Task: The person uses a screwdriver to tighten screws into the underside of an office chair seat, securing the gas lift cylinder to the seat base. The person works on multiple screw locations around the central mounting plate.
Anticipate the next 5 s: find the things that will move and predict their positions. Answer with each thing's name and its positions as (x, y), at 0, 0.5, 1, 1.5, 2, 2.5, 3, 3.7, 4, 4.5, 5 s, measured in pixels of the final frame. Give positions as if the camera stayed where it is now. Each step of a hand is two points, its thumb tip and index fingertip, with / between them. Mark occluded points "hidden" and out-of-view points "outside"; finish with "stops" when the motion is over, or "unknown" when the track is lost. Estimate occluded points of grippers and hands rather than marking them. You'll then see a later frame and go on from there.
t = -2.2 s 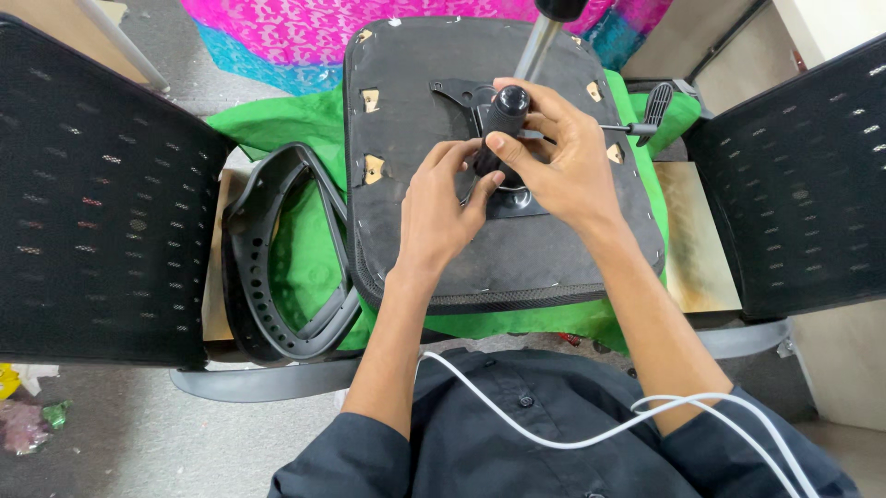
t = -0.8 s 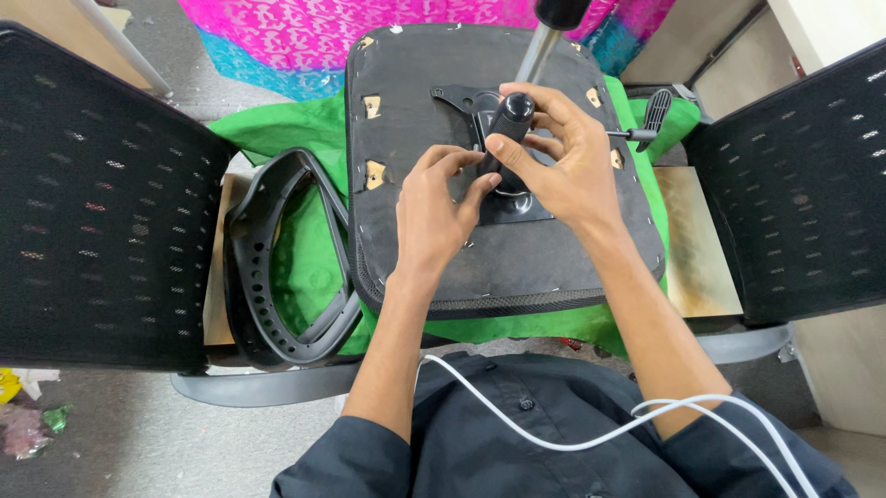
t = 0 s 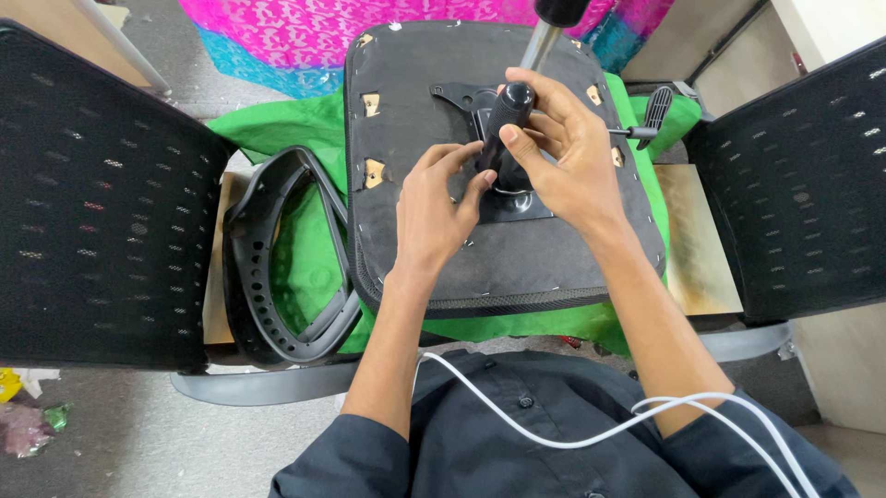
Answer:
left hand: (494, 172)/(480, 145) (499, 172)/(480, 147) (502, 178)/(484, 156) (499, 177)/(481, 160) (501, 179)/(473, 163) (501, 182)/(480, 161) (496, 178)/(481, 159) (493, 174)/(483, 145) (500, 178)/(474, 164) (504, 186)/(483, 166) (500, 184)/(482, 161)
right hand: (502, 131)/(511, 75) (494, 132)/(506, 75) (488, 144)/(503, 85) (487, 148)/(503, 85) (486, 151)/(499, 88) (489, 142)/(503, 88) (493, 143)/(504, 88) (497, 142)/(507, 83) (485, 152)/(497, 90) (487, 152)/(506, 93) (490, 149)/(508, 87)

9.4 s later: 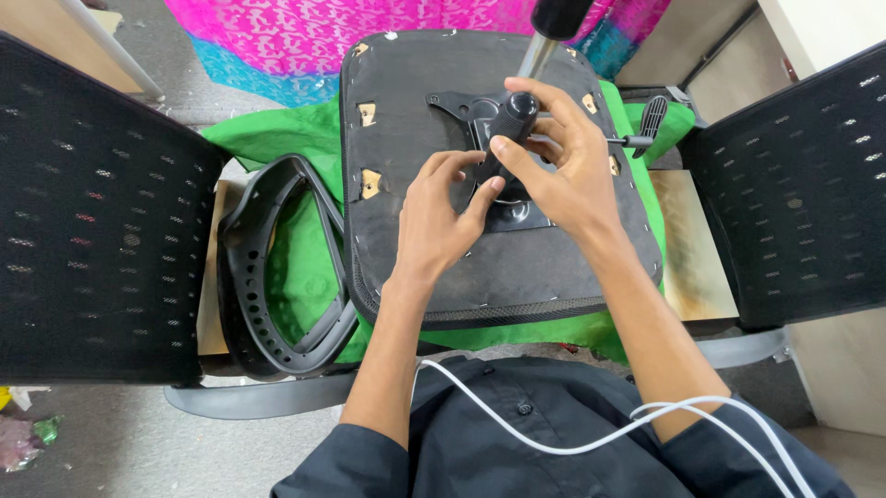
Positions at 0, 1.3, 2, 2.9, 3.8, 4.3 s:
black-handled screwdriver: (497, 154) (492, 157) (495, 159) (513, 157) (546, 152) (584, 155)
left hand: (499, 184)/(481, 161) (502, 187)/(474, 169) (502, 187)/(481, 164) (452, 182)/(457, 168) (429, 197)/(428, 191) (442, 207)/(430, 193)
right hand: (498, 145)/(510, 86) (489, 151)/(505, 99) (497, 153)/(512, 89) (513, 139)/(536, 102) (570, 121)/(602, 84) (625, 112)/(651, 84)

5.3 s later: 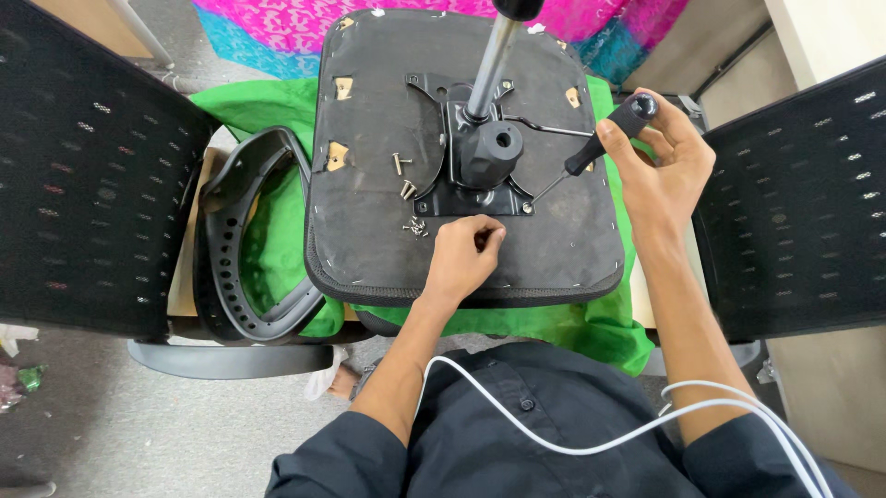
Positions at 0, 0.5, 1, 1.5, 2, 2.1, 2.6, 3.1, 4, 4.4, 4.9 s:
black-handled screwdriver: (587, 155) (592, 156) (599, 156) (598, 158) (601, 163) (600, 161) (605, 165) (608, 165) (612, 163) (615, 166) (621, 171)
silver screw: (527, 208) (527, 208) (527, 208) (536, 210) (540, 213) (539, 211) hidden hidden (546, 210) stops
left hand: (501, 231)/(499, 229) (501, 223)/(502, 218) (543, 227)/(543, 192) (540, 221)/(542, 199) (541, 225)/(535, 211) (543, 223)/(537, 209) (542, 220)/(538, 210) (542, 220)/(539, 210) (542, 218)/(539, 209) (540, 219)/(540, 209) (546, 227)/(542, 209)
right hand: (603, 127)/(634, 96) (616, 138)/(633, 90) (611, 133)/(642, 94) (603, 136)/(634, 103) (610, 136)/(641, 109) (613, 140)/(640, 109) (624, 131)/(641, 113) (638, 128)/(654, 107) (647, 128)/(664, 105) (660, 128)/(667, 108) (659, 142)/(680, 108)

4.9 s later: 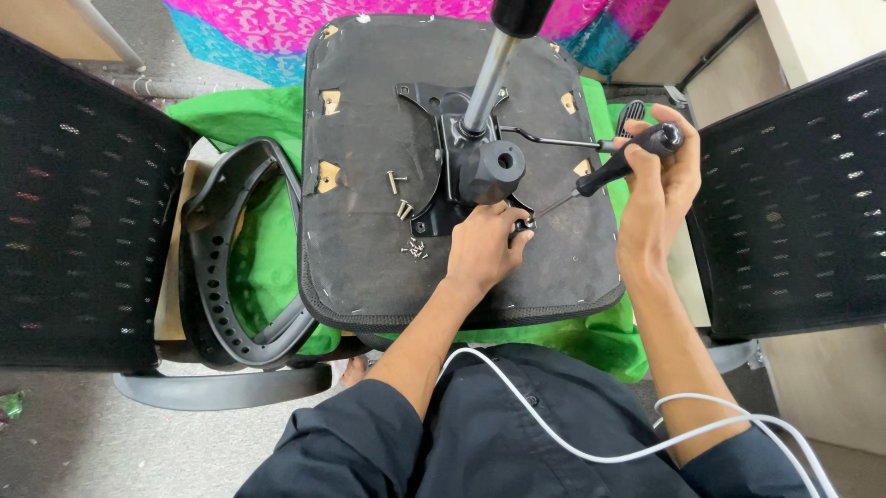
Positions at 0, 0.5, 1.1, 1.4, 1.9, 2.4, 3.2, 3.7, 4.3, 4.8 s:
right hand: (636, 149)/(655, 114) (623, 151)/(645, 112) (627, 150)/(651, 111) (613, 148)/(647, 121) (626, 142)/(653, 119) (627, 150)/(657, 117) stops

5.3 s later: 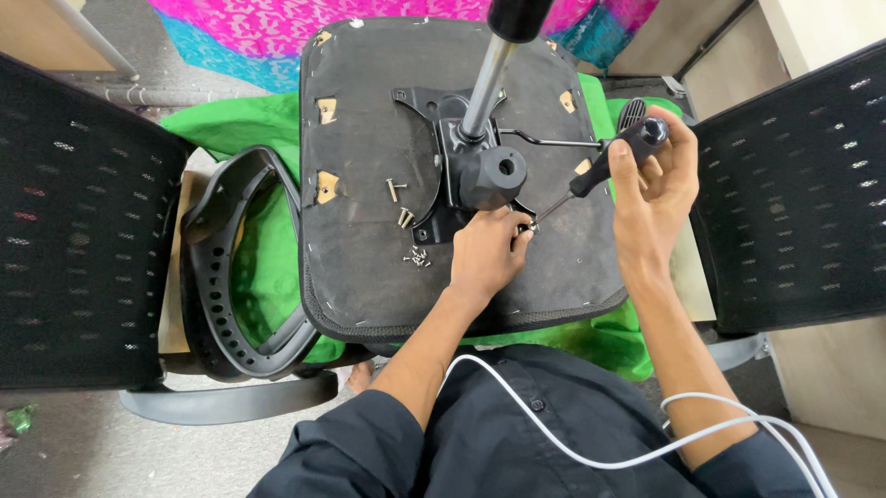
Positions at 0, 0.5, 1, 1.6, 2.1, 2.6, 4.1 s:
right hand: (616, 148)/(651, 115) (614, 148)/(646, 120) (608, 148)/(635, 120) (611, 154)/(636, 123) (600, 155)/(626, 126) (598, 147)/(641, 112) (621, 194)/(607, 155)

